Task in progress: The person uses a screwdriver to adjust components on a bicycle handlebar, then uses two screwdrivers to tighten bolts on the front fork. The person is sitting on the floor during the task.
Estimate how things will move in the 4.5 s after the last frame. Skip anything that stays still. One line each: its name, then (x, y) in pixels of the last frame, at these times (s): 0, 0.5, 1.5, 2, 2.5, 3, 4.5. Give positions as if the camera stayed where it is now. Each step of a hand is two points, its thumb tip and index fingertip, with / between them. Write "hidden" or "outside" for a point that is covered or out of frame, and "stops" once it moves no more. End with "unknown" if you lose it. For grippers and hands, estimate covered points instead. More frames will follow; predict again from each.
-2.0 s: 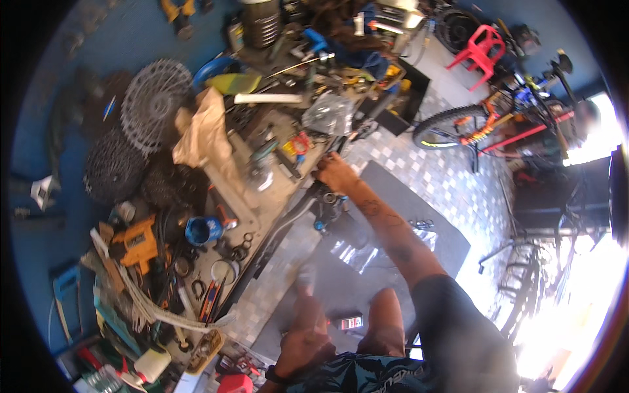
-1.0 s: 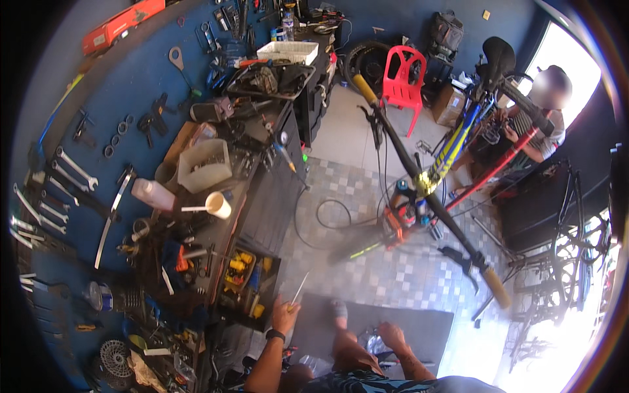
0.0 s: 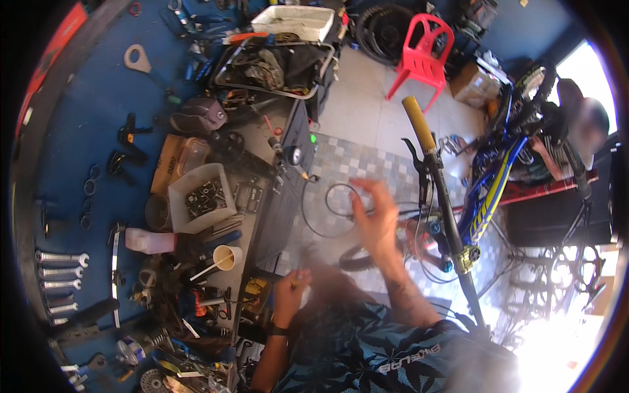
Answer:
long screwdriver with yellow and black handle: (295, 282) (272, 201) outside (394, 10) outside outside (354, 59)
left hand: (306, 278)/(306, 276) (291, 196)/(294, 201) outside (402, 4)/(403, 10) outside/(369, 1) outside (350, 48)/(354, 51)
right hand: (357, 199)/(358, 188) (409, 135)/(426, 102) (436, 135)/(446, 121) (435, 40)/(440, 41) outside outside outside/(311, 2)

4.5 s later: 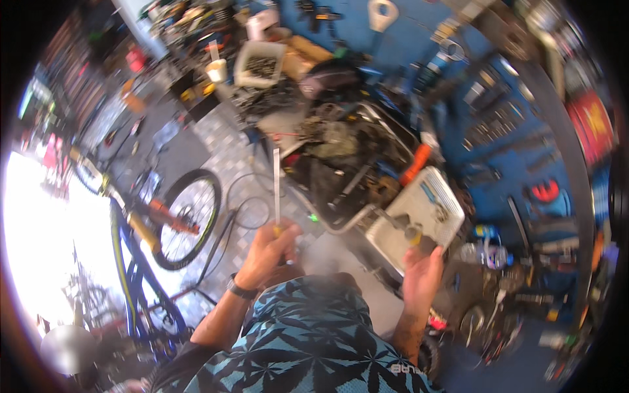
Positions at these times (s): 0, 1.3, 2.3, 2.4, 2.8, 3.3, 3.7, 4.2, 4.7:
long screwdriver with yellow and black handle: (277, 221) (149, 325) (120, 70) (114, 80) (104, 107) (95, 92) (118, 84) (128, 75) (150, 76)
shorter screwdriver with yellow and black handle: (414, 236) (188, 108) (184, 101) (183, 101) (170, 103) (160, 88) (162, 92) (154, 96) (160, 79)
left hand: (295, 228)/(297, 237) (150, 317)/(161, 328) (124, 68)/(127, 72) (117, 78)/(120, 82) (106, 105)/(109, 108) (97, 90)/(100, 94) (118, 84)/(119, 88) (128, 77)/(126, 81) (149, 77)/(151, 76)
right hand: (436, 251)/(423, 239) (185, 118)/(191, 114) (183, 102)/(187, 108) (181, 103)/(185, 108) (166, 106)/(169, 108) (158, 87)/(160, 92) (159, 92)/(163, 95) (149, 97)/(155, 99) (155, 79)/(165, 80)

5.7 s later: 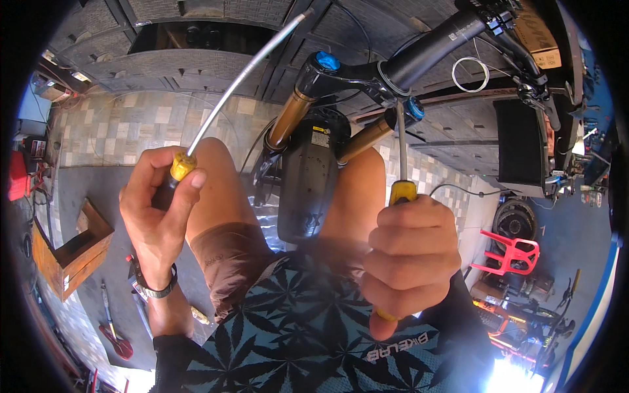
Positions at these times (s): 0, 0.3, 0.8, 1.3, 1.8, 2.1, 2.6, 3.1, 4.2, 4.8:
long screwdriver with yellow and black handle: (194, 147) (219, 153) (280, 114) (349, 201) (299, 182) (331, 122) (358, 133) (369, 146) hidden (375, 237)
shorter screwdriver with yellow and black handle: (403, 191) (401, 175) (361, 154) (322, 158) (333, 154) (336, 130) (334, 152) (351, 154) (404, 168) (438, 194)
left hand: (198, 174)/(182, 158) (202, 183)/(192, 146) (217, 179)/(257, 78) (325, 274)/(394, 143) (283, 325)/(379, 90) (344, 312)/(418, 185) (389, 322)/(437, 285) (412, 313)/(434, 300) (442, 325)/(427, 312) (407, 361)/(386, 325)
right hand: (383, 335)/(369, 269) (376, 317)/(362, 252) (297, 307)/(322, 265) (314, 338)/(327, 277) (352, 337)/(363, 283) (383, 343)/(362, 305) (388, 343)/(366, 306) (410, 327)/(386, 280) (415, 325)/(414, 282) (464, 337)/(437, 288)

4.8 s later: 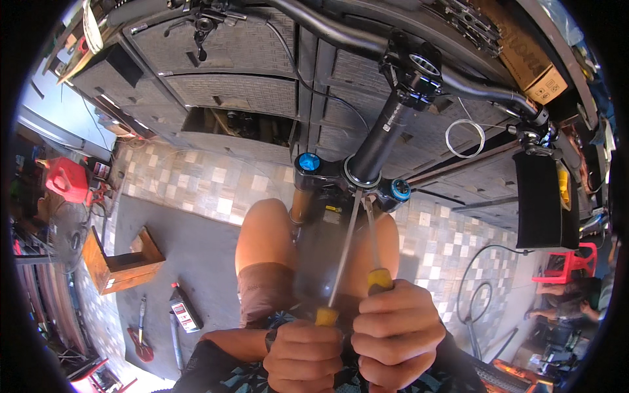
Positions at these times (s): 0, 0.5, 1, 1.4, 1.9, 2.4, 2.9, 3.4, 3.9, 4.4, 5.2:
long screwdriver with yellow and black handle: (331, 305) (338, 305) (340, 313) (342, 307) (311, 289) (294, 288) (269, 268) (237, 224) (213, 172) (224, 168) (211, 151)
shorter screwdriver with yellow and black handle: (379, 278) (374, 257) (376, 257) (372, 234) (377, 264) (406, 257) (418, 251) (437, 228) (442, 209) (444, 204) (446, 199)
left hand: outside/(328, 373) outside/(333, 373) (327, 392)/(324, 376) outside/(329, 368) (312, 392)/(295, 358) outside/(274, 371) (178, 363)/(227, 344) (206, 257)/(193, 220) (175, 188)/(185, 164) (189, 193)/(198, 160) (179, 169)/(192, 142)
right hand: outside/(362, 354) outside/(366, 339) outside/(363, 344) outside/(394, 328) (379, 367)/(391, 320) (427, 330)/(423, 298) (433, 296)/(436, 256) (449, 261)/(452, 231) (459, 236)/(454, 206) (453, 227)/(446, 197) (449, 214)/(445, 191)

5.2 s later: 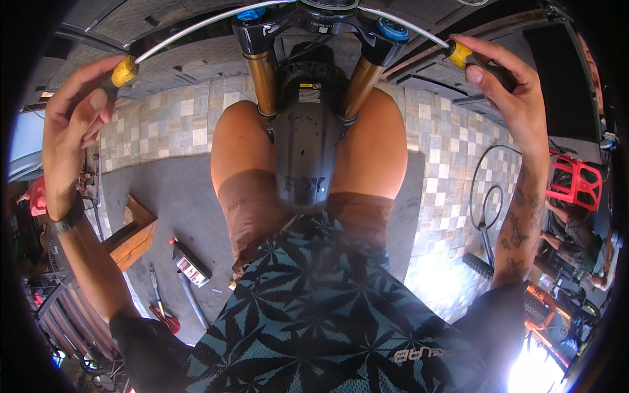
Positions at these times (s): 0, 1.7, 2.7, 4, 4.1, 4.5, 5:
long screwdriver with yellow and black handle: (138, 62) (114, 2) (132, 128) (160, 124) (178, 135) (180, 139) (231, 161)
shorter screwdriver with yellow and black handle: (459, 54) (468, 18) (461, 101) (421, 104) (414, 111) (414, 102) (408, 109)
left hand: (102, 97)/(117, 64) (107, 6)/outside (102, 161)/(94, 133) (127, 196)/(120, 125) (147, 208)/(130, 143) (141, 222)/(130, 159) (185, 270)/(196, 246)
right hand: (466, 73)/(455, 44) (481, 36)/(463, 8) (477, 127)/(466, 84) (445, 146)/(434, 92) (434, 152)/(425, 99) (447, 147)/(436, 97) (434, 159)/(424, 95)

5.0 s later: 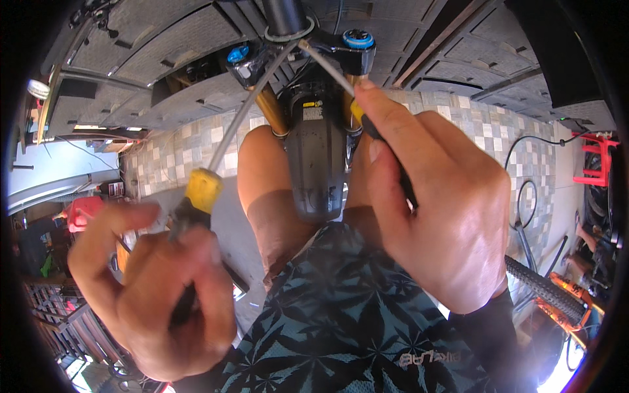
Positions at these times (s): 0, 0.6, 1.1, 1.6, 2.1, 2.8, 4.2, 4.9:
long screwdriver with yellow and black handle: (211, 172) (324, 136) (354, 163) (402, 142) (422, 48) (266, 148) (148, 147) (164, 170)
shorter screwdriver with yellow and black handle: (360, 110) (365, 109) (376, 113) (408, 122) (388, 112) (346, 113) (255, 126) (255, 136)
left hand: (184, 246)/(185, 223) (437, 303)/(389, 280) (489, 369)/(437, 330) (543, 375)/(514, 308) unknown
right hand: (399, 152)/(369, 94) (394, 159)/(380, 96) (397, 147)/(391, 104) (435, 151)/(425, 121) (400, 140)/(386, 95) (371, 182)/(361, 116) (192, 240)/(229, 223) (180, 265)/(215, 226)

